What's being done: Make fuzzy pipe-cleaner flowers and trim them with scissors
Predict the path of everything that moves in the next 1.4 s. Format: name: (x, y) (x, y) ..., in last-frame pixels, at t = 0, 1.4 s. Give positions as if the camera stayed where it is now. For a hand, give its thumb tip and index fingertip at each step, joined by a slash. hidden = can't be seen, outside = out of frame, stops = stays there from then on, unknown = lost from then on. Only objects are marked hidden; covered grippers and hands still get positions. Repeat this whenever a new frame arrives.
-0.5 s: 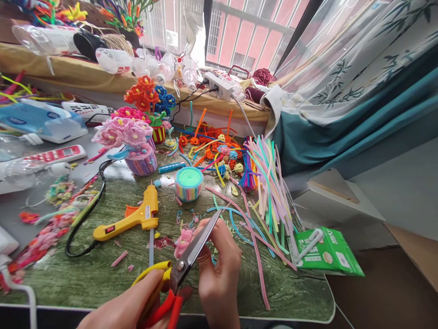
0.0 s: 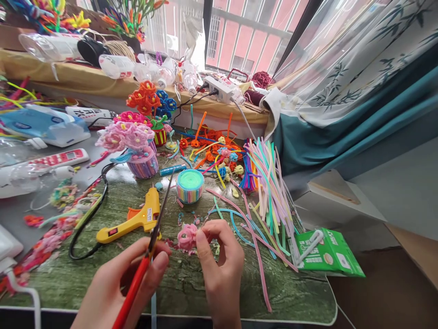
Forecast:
right hand: (201, 230)/(195, 243) (189, 234)/(184, 235)

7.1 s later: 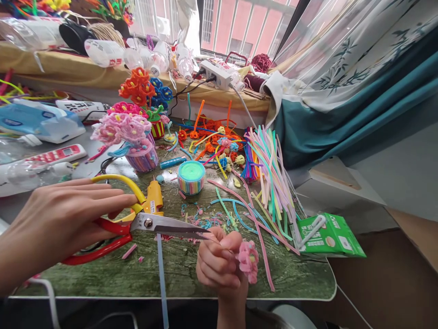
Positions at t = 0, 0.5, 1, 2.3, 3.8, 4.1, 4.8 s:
scissors with red and yellow handles: (140, 223) (138, 220) hidden (147, 247) hidden hidden (138, 238)
pink pipe-cleaner flower: (248, 260) (246, 258) (235, 251) (246, 206) (234, 207) stops
right hand: (217, 244)/(222, 260) (212, 231)/(222, 259) (207, 233)/(213, 253) (229, 211)/(223, 222) (221, 213)/(219, 220) (222, 215)/(220, 219) (221, 211)/(217, 221)

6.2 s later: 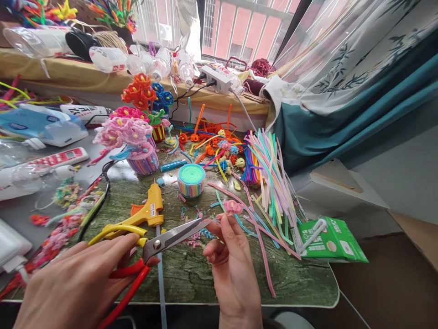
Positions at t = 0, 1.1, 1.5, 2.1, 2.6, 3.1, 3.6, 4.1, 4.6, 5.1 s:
scissors with red and yellow handles: (151, 248) hidden hidden (143, 241) (132, 237) (128, 237) (130, 234) (134, 241) (129, 241) (119, 236)
pink pipe-cleaner flower: (233, 208) (229, 210) (227, 210) (214, 203) (224, 213) (227, 215) (232, 226) (233, 231) (226, 224) (220, 234)

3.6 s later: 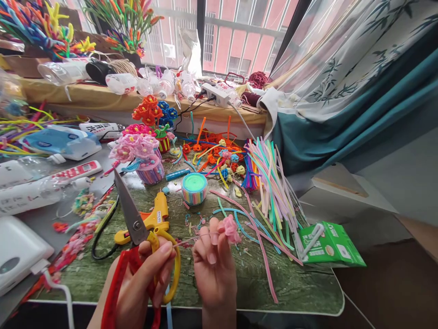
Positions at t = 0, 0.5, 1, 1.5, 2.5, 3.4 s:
scissors with red and yellow handles: (142, 238) (144, 244) (140, 244) (132, 239) (127, 244) (128, 241)
pink pipe-cleaner flower: (230, 229) (232, 235) (226, 229) (221, 238) (220, 233) (221, 230)
left hand: (179, 237)/(155, 284) (178, 243)/(171, 278) (170, 237)/(169, 271) (172, 238)/(165, 262) (171, 236)/(167, 258) (160, 234)/(148, 279)
right hand: (226, 231)/(222, 236) (225, 231)/(225, 236) (216, 230)/(213, 223) (212, 236)/(206, 235) (212, 230)/(209, 225) (197, 231)/(189, 236)

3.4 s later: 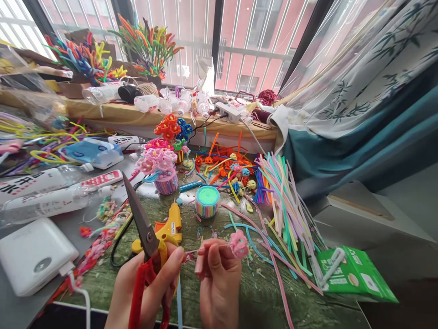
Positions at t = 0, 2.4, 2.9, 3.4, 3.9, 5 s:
scissors with red and yellow handles: (152, 249) hidden hidden (169, 241) (167, 235) (166, 263)
pink pipe-cleaner flower: (238, 245) (258, 243) (257, 243) (256, 245) (254, 245) hidden
right hand: (215, 244)/(207, 248) (236, 238)/(234, 242) (235, 240)/(234, 243) (230, 241)/(226, 248) (227, 240)/(223, 246) unknown

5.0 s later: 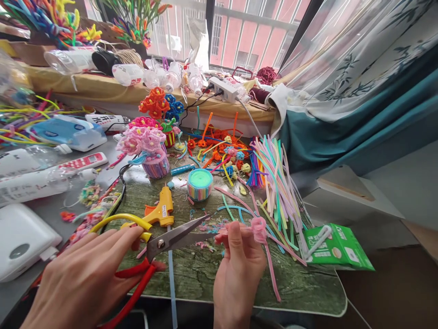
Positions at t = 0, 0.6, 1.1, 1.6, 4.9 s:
scissors with red and yellow handles: (155, 247) (153, 248) (152, 250) (151, 254) (165, 230)
pink pipe-cleaner flower: hidden (259, 226) (254, 223) (248, 219) (255, 201)
left hand: (151, 263)/(145, 239) (154, 260)/(145, 246) (149, 263)/(145, 243) (149, 270)/(142, 252) (202, 234)/(192, 256)

